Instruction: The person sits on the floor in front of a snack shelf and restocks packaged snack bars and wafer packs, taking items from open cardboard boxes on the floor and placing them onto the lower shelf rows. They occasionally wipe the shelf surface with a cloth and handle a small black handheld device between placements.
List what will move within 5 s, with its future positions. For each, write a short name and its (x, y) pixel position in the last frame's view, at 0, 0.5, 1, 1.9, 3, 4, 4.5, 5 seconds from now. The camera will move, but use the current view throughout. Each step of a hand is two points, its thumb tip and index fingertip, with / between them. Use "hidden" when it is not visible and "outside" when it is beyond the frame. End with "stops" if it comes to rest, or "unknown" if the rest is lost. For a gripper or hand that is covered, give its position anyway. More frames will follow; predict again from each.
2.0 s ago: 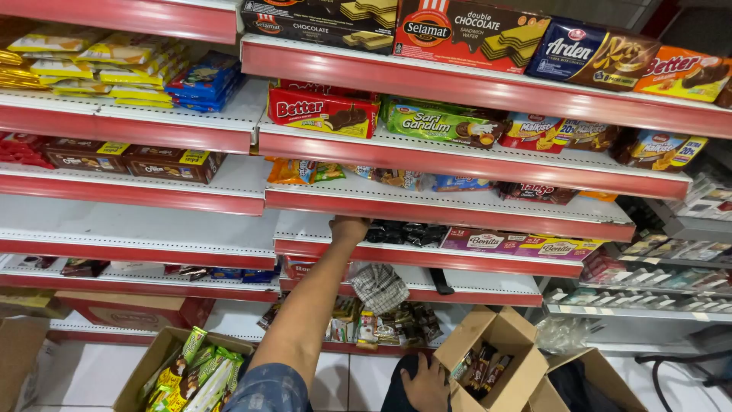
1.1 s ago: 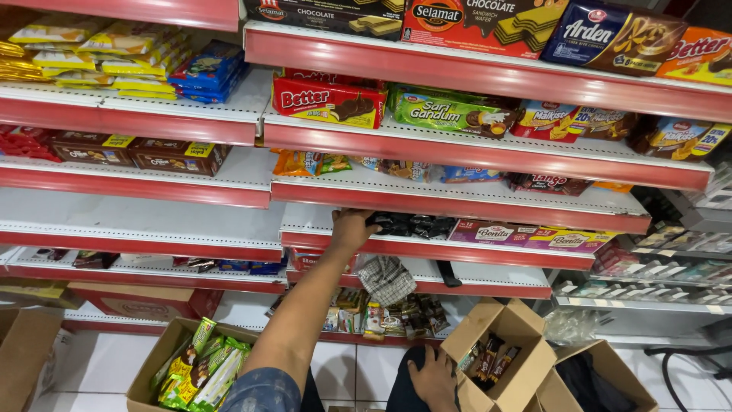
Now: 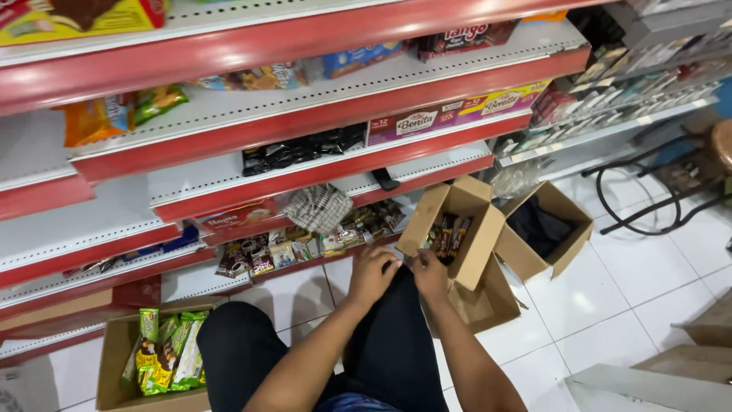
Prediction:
grey checkered cloth: (318, 207) (318, 207) (318, 207) (318, 207) (341, 235) (374, 300) (310, 280) (325, 343)
brown Apetito snack pack: hidden (435, 234) (431, 235) (392, 245) (302, 309) (300, 299) (326, 321) (291, 301)
left hand: (399, 264)/(394, 263) (395, 256)/(387, 261) (391, 255)/(385, 259) (384, 248)/(378, 240) (296, 302)/(310, 299) (283, 285)/(304, 277) (288, 294)/(325, 286) (285, 284)/(289, 276)
right hand: (412, 255)/(416, 249) (422, 246)/(429, 242) (423, 244)/(430, 247) (389, 266)/(401, 243) (351, 234)/(349, 224) (382, 295)/(382, 276) (341, 291)/(313, 261) (347, 341)/(322, 325)

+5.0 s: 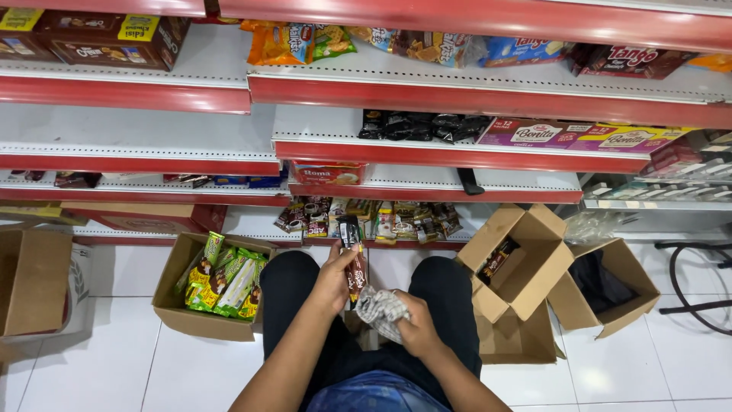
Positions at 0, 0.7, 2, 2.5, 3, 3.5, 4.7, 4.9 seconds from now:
grey checkered cloth: (381, 310) (395, 175) (406, 181) stops
black handheld barcode scanner: (470, 181) (470, 181) (432, 262) (427, 257) (463, 203) hidden (468, 190) (468, 190)
brown Apetito snack pack: (353, 261) (363, 271) (368, 239) (389, 231) (373, 260) (370, 280) (379, 264) (391, 272)
left hand: (352, 243)/(354, 238) (353, 256)/(363, 254) (371, 231)/(376, 232) (394, 244)/(385, 227) (366, 247)/(377, 242) (363, 268)/(374, 271) (311, 239)/(319, 224) (356, 288)/(356, 258)
right hand: (396, 317)/(377, 293) (411, 161)/(416, 154) (438, 289)/(441, 266) (431, 282)/(438, 257) (452, 228)/(470, 201) (456, 178)/(457, 171) (422, 263)/(423, 234) (428, 239)/(431, 216)

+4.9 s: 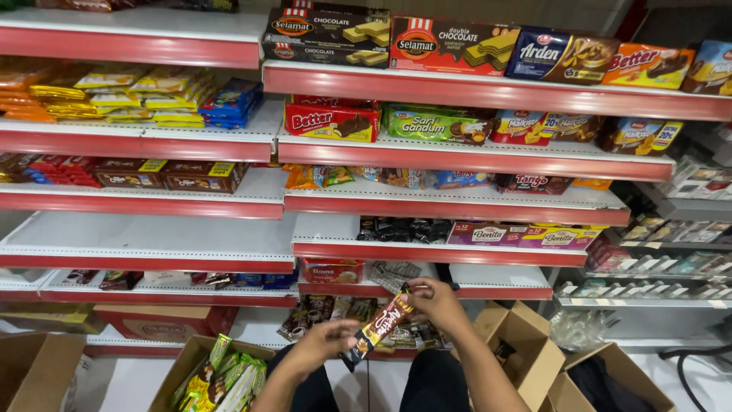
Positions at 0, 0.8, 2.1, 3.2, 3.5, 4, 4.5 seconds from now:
brown Apetito snack pack: (380, 326) (348, 228) hidden hidden hidden hidden hidden
brown Apetito snack pack: hidden hidden hidden (481, 357) (480, 356) (492, 341) (401, 317)
left hand: (353, 337)/(354, 318) (354, 220)/(348, 223) (374, 237)/(366, 237) (457, 343)/(450, 347) (456, 343)/(449, 348) (457, 338)/(450, 343) (407, 326)/(405, 323)
right hand: (405, 296)/(408, 283) (422, 321)/(420, 319) (457, 344)/(451, 347) (467, 369)/(473, 376) (467, 368)/(475, 373) (482, 340)/(479, 354) (401, 350)/(413, 338)

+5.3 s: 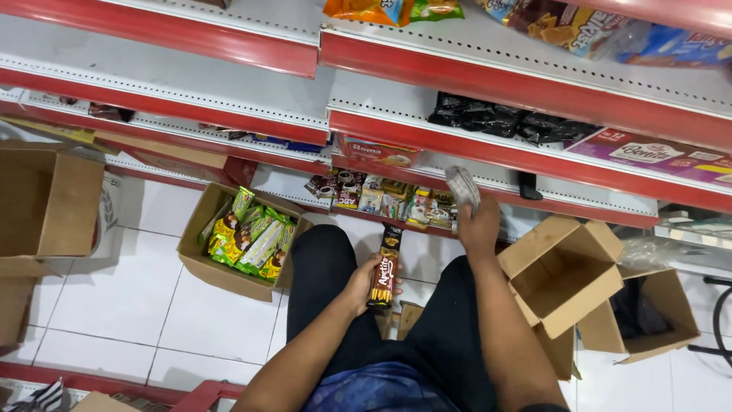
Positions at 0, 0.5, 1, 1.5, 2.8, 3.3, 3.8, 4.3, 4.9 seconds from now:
grey checkered cloth: (462, 188) (415, 261) (464, 282) (402, 269) (452, 170) stops
black handheld barcode scanner: (528, 185) (528, 185) (528, 185) (528, 185) (526, 180) (480, 251) (431, 277) (458, 242) (514, 183)
brown Apetito snack pack: (384, 269) (404, 303) (386, 269) (402, 287) (371, 258) (379, 246) (386, 252) (387, 254) (377, 257)
left hand: (375, 255)/(393, 259) (391, 258)/(415, 262) (387, 249)/(393, 247) (361, 236)/(408, 233) (368, 235)/(376, 239) (379, 234)/(386, 235) (396, 255)/(383, 247) (397, 258)/(383, 245) (365, 241)/(375, 240)
right hand: (466, 203)/(475, 203) (430, 285)/(422, 251) (470, 286)/(471, 268) (420, 293)/(402, 260) (516, 183)/(521, 175) (476, 273)/(475, 250) (437, 303)/(443, 279) (453, 268)/(464, 248) (504, 181)/(512, 174)

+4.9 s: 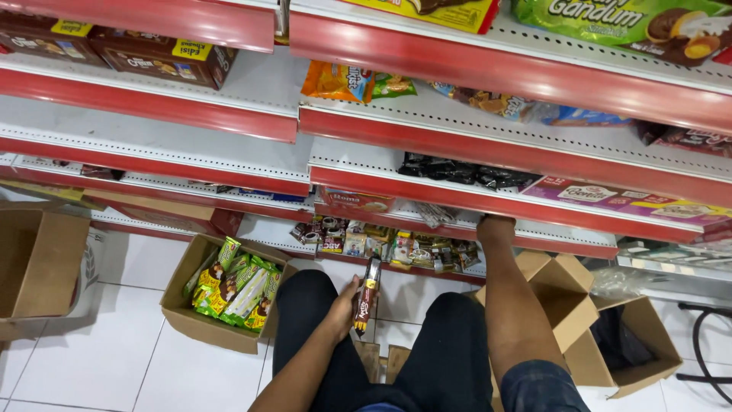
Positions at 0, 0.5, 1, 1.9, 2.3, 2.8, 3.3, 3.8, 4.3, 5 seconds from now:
brown Apetito snack pack: (367, 295) (367, 294) (389, 303) (412, 341) (410, 286) (398, 156) (395, 142) (397, 147) hidden hidden
teal Apetito snack pack: hidden hidden hidden hidden hidden hidden hidden hidden (507, 283) (471, 282)
left hand: (356, 280)/(366, 278) (367, 281)/(376, 284) (371, 305)/(376, 282) (372, 374)/(382, 336) (367, 297)/(372, 288) (389, 169)/(383, 175) (405, 118)/(392, 118) (411, 141)/(404, 130) (500, 307)/(500, 300) (478, 288)/(469, 288)
right hand: (485, 217)/(491, 210) (464, 233)/(481, 218) (409, 323)/(415, 303) (449, 322)/(456, 284) (459, 297)/(461, 274) (454, 291)/(450, 281) (457, 300)/(453, 293) (468, 314)/(461, 307) (503, 308)/(503, 301) (457, 311)/(461, 304)

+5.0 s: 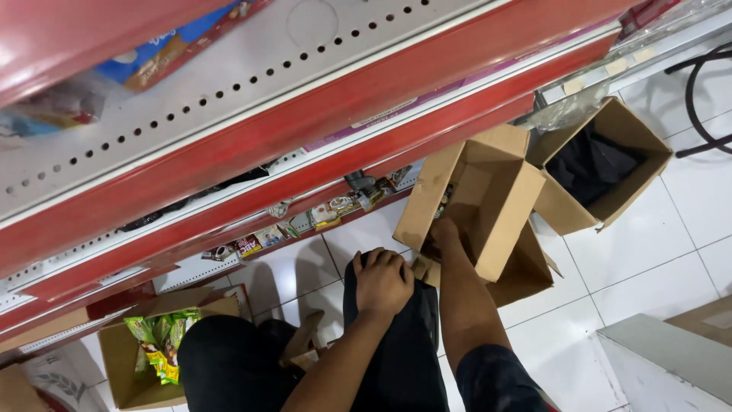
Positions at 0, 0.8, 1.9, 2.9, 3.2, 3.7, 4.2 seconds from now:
grey checkered cloth: (280, 208) (280, 208) (303, 304) outside outside (341, 259) (280, 245)
black handheld barcode scanner: (359, 182) (359, 182) (359, 182) (359, 182) (359, 182) (359, 182) (400, 165)
teal Apetito snack pack: (440, 206) (397, 240) (262, 411) outside (276, 381) (283, 393) (267, 395)
left hand: (405, 266)/(400, 264) (387, 260)/(393, 249) (240, 394)/(262, 375) outside/(315, 378) (218, 387)/(284, 364) (270, 374)/(291, 364) (251, 380)/(286, 379)
right hand: (438, 244)/(441, 234) (392, 274)/(403, 247) (316, 321)/(317, 296) outside outside (352, 263)/(357, 240) (382, 174)/(384, 150)

